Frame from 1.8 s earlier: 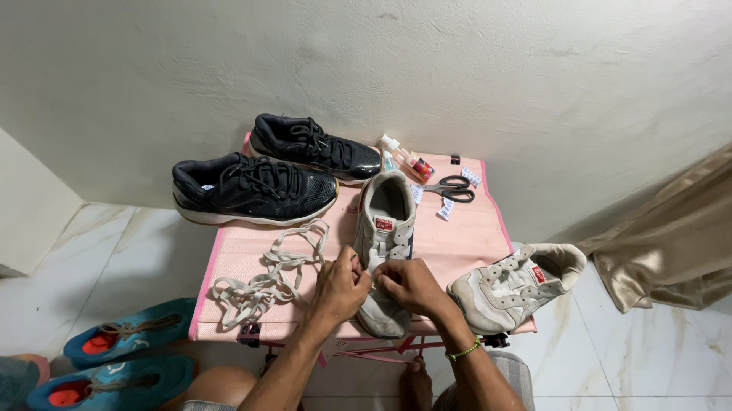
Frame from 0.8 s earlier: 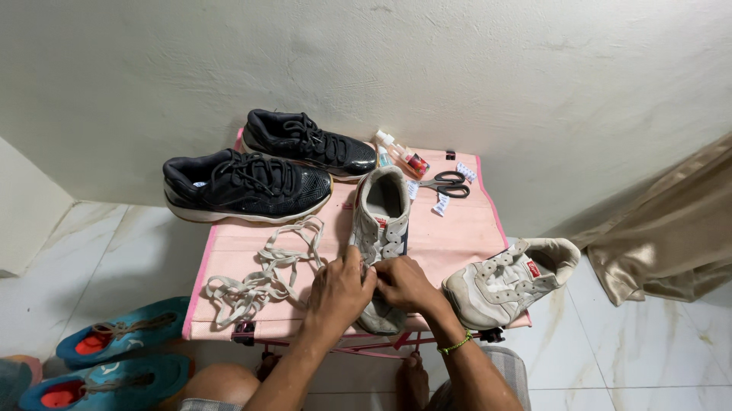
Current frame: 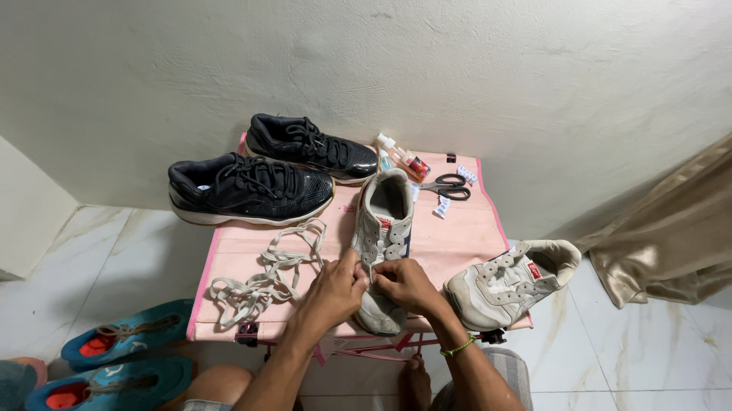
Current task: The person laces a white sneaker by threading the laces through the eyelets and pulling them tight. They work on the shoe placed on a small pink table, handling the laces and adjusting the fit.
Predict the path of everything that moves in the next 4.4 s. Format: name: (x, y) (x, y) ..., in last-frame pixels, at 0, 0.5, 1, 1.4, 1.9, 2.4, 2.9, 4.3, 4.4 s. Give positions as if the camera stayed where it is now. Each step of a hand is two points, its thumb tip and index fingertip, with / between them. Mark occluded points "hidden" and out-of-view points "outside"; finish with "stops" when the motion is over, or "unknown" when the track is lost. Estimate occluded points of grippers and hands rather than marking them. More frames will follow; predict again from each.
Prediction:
left hand: (366, 281)/(361, 277) (351, 283)/(350, 281) (364, 291)/(365, 278) (363, 293)/(369, 279) (360, 289)/(365, 279) (364, 294)/(367, 281) (365, 271)/(366, 272) stops
right hand: (375, 280)/(369, 279) (374, 278)/(370, 279) (370, 286)/(378, 287) (379, 278)/(382, 287) (379, 282)/(375, 284) (381, 282)/(385, 290) (375, 276)/(376, 282) (379, 268)/(373, 265) (378, 272)/(373, 269)

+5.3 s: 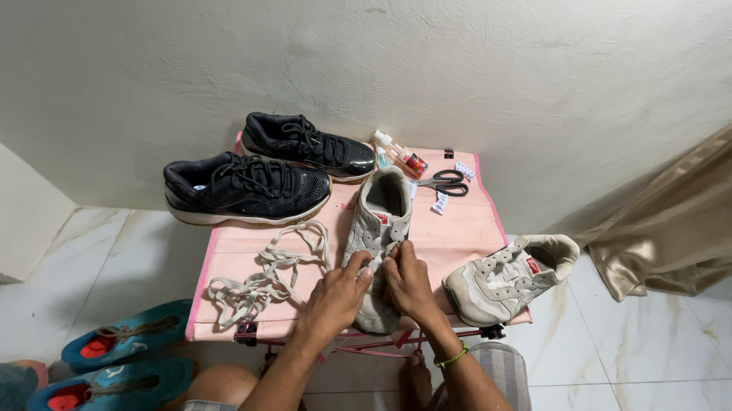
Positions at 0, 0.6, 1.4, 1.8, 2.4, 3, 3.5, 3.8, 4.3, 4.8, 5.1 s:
black sneaker with white sole: (247, 190) (247, 190) (247, 190) (245, 188) (250, 188) (282, 186) stops
left hand: (369, 273)/(373, 262) (356, 288)/(366, 256) (364, 281)/(341, 244) (362, 289)/(341, 245) (364, 286)/(348, 270) (349, 309)/(350, 304) (367, 289)/(345, 300) (361, 278)/(361, 274) (366, 283)/(364, 283) stops
right hand: (388, 257)/(391, 258) (371, 265)/(375, 266) (298, 205)/(293, 170) (267, 217)/(259, 171) (272, 225)/(265, 181) (302, 223)/(299, 177) (317, 203)/(318, 192) (378, 250)/(375, 246) (373, 272)/(372, 269) (372, 282)/(373, 274) (371, 283)/(372, 277)

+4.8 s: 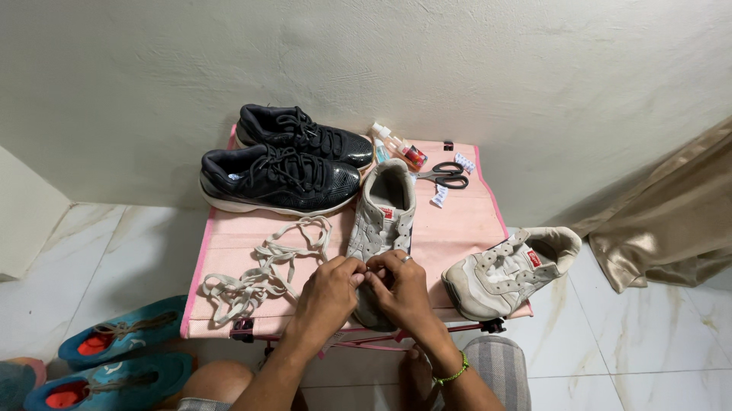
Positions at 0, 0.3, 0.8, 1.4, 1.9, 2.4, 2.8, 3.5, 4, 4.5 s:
white sneaker with red tongue label: (510, 272) (510, 272) (510, 272) (519, 273) (511, 268) (508, 268) (489, 261) (473, 247) (478, 243) (471, 249)
right hand: (369, 275)/(369, 267) (368, 276)/(368, 269) (374, 276)/(372, 268) (478, 248)/(493, 241) (487, 245)/(513, 233) (491, 249)/(503, 236) (466, 249)/(476, 230) (441, 240)/(441, 229) (427, 246)/(435, 234) (378, 262)/(377, 252)

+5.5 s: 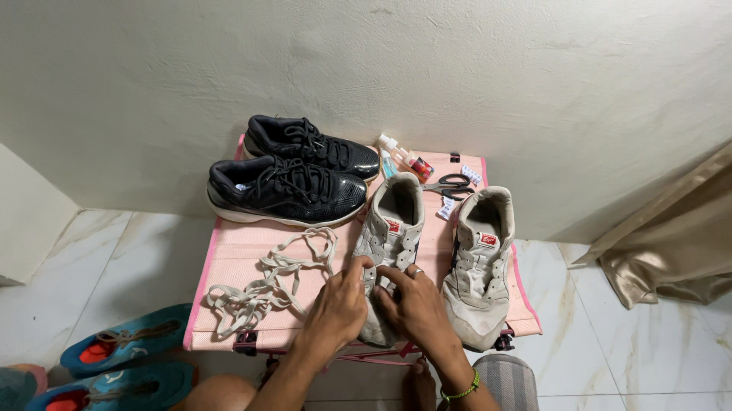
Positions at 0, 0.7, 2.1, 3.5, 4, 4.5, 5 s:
white sneaker with red tongue label: (388, 251) (390, 251) (391, 252) (372, 247) (356, 247) stops
left hand: (355, 284)/(370, 266) (373, 284)/(373, 278) (378, 307)/(382, 274) (370, 304)/(381, 269) (353, 310)/(363, 273) (348, 284)/(355, 276) (353, 282)/(357, 282)
right hand: (376, 289)/(379, 267) (388, 289)/(391, 285) (382, 294)/(385, 287) (383, 293)/(381, 297) (364, 289)/(365, 287) stops

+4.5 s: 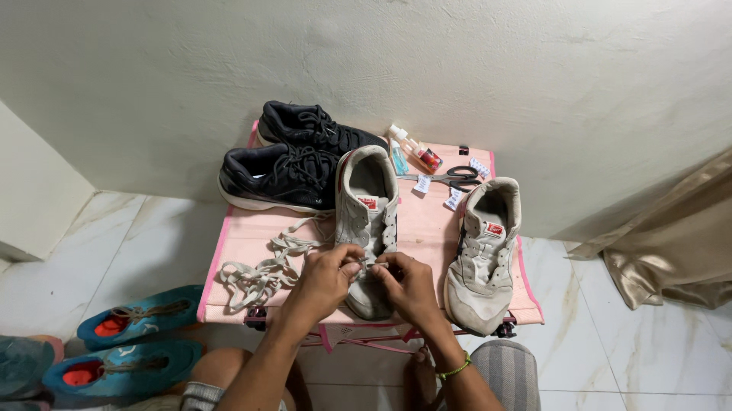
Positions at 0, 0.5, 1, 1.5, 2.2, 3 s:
left hand: (356, 263)/(363, 255) (361, 261)/(365, 262) (351, 261)/(368, 261) (346, 262)/(359, 266) (368, 279)/(368, 263) (367, 253)/(377, 254)
right hand: (374, 267)/(377, 262) (371, 271)/(375, 264) (379, 269)/(378, 268) (389, 264)/(387, 270) (397, 259)/(398, 258) (398, 255)/(399, 246)

